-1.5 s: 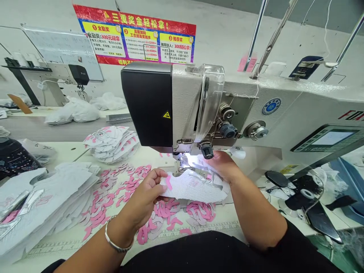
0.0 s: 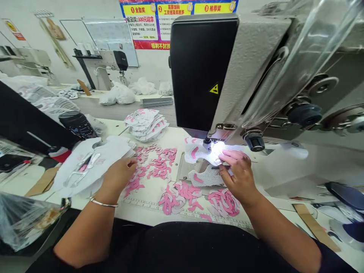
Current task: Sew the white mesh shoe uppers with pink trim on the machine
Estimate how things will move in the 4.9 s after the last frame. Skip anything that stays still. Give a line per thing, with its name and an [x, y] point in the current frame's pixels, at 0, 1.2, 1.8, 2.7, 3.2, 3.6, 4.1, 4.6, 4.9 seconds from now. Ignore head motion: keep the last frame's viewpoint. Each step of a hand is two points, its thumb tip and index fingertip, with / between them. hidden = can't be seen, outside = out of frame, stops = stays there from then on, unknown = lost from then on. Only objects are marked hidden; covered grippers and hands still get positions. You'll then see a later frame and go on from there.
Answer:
white mesh shoe upper: [209, 163] [213, 165] [221, 159] [215, 156] [214, 158] [214, 158] [214, 158] [212, 160] [214, 156]
pink trim piece: hidden [155, 148] [203, 186] [208, 156] [210, 158] [210, 158] [210, 157] [211, 158] [213, 152]
left hand: [136, 164]/[136, 164] [154, 152]/[153, 155] [207, 187]/[202, 185] [208, 152]/[203, 154] [209, 154]/[202, 155] [208, 154]/[201, 155] [210, 153]/[204, 155] [214, 155]/[209, 155] [214, 151]/[211, 151]
right hand: [222, 165]/[220, 157] [222, 169]/[219, 161] [204, 180]/[209, 186] [220, 164]/[217, 160] [220, 166]/[216, 162] [222, 166]/[213, 162] [222, 167]/[213, 162] [227, 164]/[217, 163] [227, 158]/[217, 158]

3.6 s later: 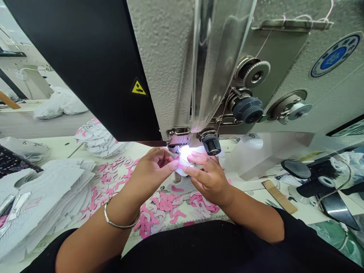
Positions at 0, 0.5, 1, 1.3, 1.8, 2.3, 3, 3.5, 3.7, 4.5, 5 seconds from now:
white mesh shoe upper: [184, 165] [184, 164] [183, 167] [184, 163] [184, 163] [184, 163] [191, 170] [193, 170] [193, 170] [189, 174] [187, 177]
pink trim piece: [180, 165] [180, 165] [182, 164] [182, 158] [182, 158] [182, 158] hidden hidden hidden hidden hidden
left hand: [177, 161]/[171, 164] [179, 161]/[174, 163] [183, 162]/[180, 161] [183, 157]/[181, 156] [182, 158]/[181, 156] [181, 158]/[180, 155] [183, 171]/[185, 162] [182, 169]/[185, 162] [182, 169]/[186, 162] [177, 168]/[181, 161] [174, 167]/[179, 160]
right hand: [194, 171]/[183, 170] [195, 171]/[183, 169] [199, 168]/[188, 170] [198, 161]/[188, 163] [198, 161]/[188, 162] [198, 160]/[188, 162] [196, 160]/[186, 161] [193, 160]/[187, 162] [192, 160]/[187, 163] [195, 166]/[183, 159] [194, 170]/[183, 163]

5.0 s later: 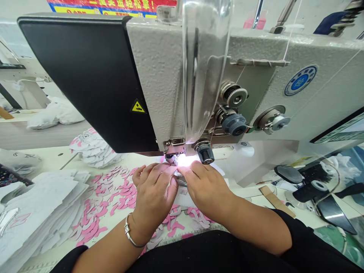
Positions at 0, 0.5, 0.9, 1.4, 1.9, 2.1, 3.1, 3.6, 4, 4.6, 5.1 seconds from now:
white mesh shoe upper: [184, 186] [187, 190] [185, 193] [184, 193] [183, 193] [183, 192] [181, 191] [179, 192] [180, 191] [175, 174] [175, 174]
left hand: [172, 176]/[176, 169] [173, 176]/[176, 169] [172, 177]/[176, 169] [173, 177]/[176, 168] [172, 178]/[175, 169] [172, 178]/[175, 168] [166, 176]/[166, 181] [164, 176]/[160, 186] [168, 176]/[163, 187] [153, 161]/[154, 160] [124, 190]/[125, 190]
right hand: [191, 178]/[181, 171] [185, 178]/[180, 167] [183, 179]/[178, 168] [183, 178]/[179, 168] [182, 178]/[178, 167] [181, 179]/[178, 168] [185, 176]/[182, 170] [185, 175]/[182, 169] [190, 174]/[186, 168] [189, 171]/[185, 166] [190, 173]/[184, 164]

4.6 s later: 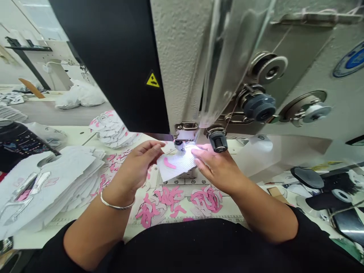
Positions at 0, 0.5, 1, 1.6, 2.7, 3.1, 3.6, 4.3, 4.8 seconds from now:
white mesh shoe upper: [182, 161] [182, 161] [180, 161] [180, 160] [185, 166] [185, 167] [184, 168] stops
pink trim piece: hidden hidden hidden [138, 154] [183, 161] stops
left hand: [161, 146]/[162, 145] [134, 170]/[134, 170] [141, 167]/[138, 169] [142, 157]/[136, 148] [183, 159]/[176, 160] [184, 158]/[177, 161] [186, 156]/[177, 160] [187, 157]/[179, 157] [187, 158]/[181, 163]
right hand: [196, 160]/[192, 155] [197, 162]/[191, 153] [196, 161]/[191, 155] [196, 161]/[191, 154] [193, 167]/[190, 159] [194, 168]/[189, 160] [192, 171]/[187, 160] [196, 165]/[187, 162] [198, 166]/[188, 165]

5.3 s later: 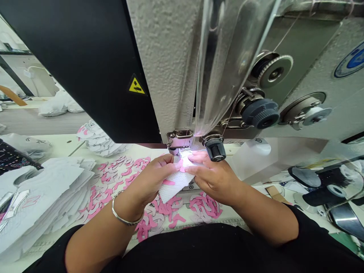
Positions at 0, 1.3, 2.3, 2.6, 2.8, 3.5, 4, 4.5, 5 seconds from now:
white mesh shoe upper: [179, 177] [179, 179] [181, 176] [182, 176] [181, 176] [182, 175] [181, 172] [179, 170] [179, 169]
pink trim piece: [181, 165] [182, 166] [183, 164] [184, 164] [183, 164] [183, 162] [183, 159] stops
left hand: [185, 165]/[179, 169] [183, 162]/[178, 164] [185, 162]/[182, 160] [184, 159]/[181, 160] [184, 162]/[183, 159] [181, 162]/[180, 161] [181, 162]/[175, 166] [176, 162]/[170, 168] [174, 165]/[169, 170]

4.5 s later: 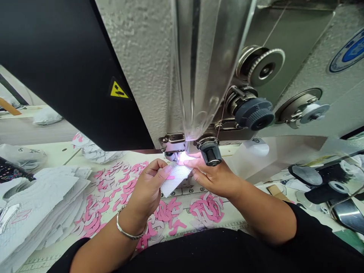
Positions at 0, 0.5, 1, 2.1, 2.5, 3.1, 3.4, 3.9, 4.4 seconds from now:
white mesh shoe upper: [177, 174] [176, 173] [176, 169] [180, 167] [180, 166] [180, 165] [179, 165] [181, 190] [170, 185]
left hand: [173, 166]/[167, 173] [171, 170]/[166, 175] [167, 161]/[168, 162] [159, 156]/[158, 166] [160, 156]/[160, 169] [164, 157]/[161, 168] [164, 154]/[158, 161] [175, 241]/[180, 236] [156, 201]/[162, 210]
right hand: [195, 169]/[186, 170] [195, 169]/[187, 171] [193, 175]/[183, 169] [185, 189]/[179, 169] [185, 188]/[179, 170] [186, 187]/[180, 177] [186, 183]/[179, 167] [188, 179]/[183, 163] [190, 178]/[182, 173]

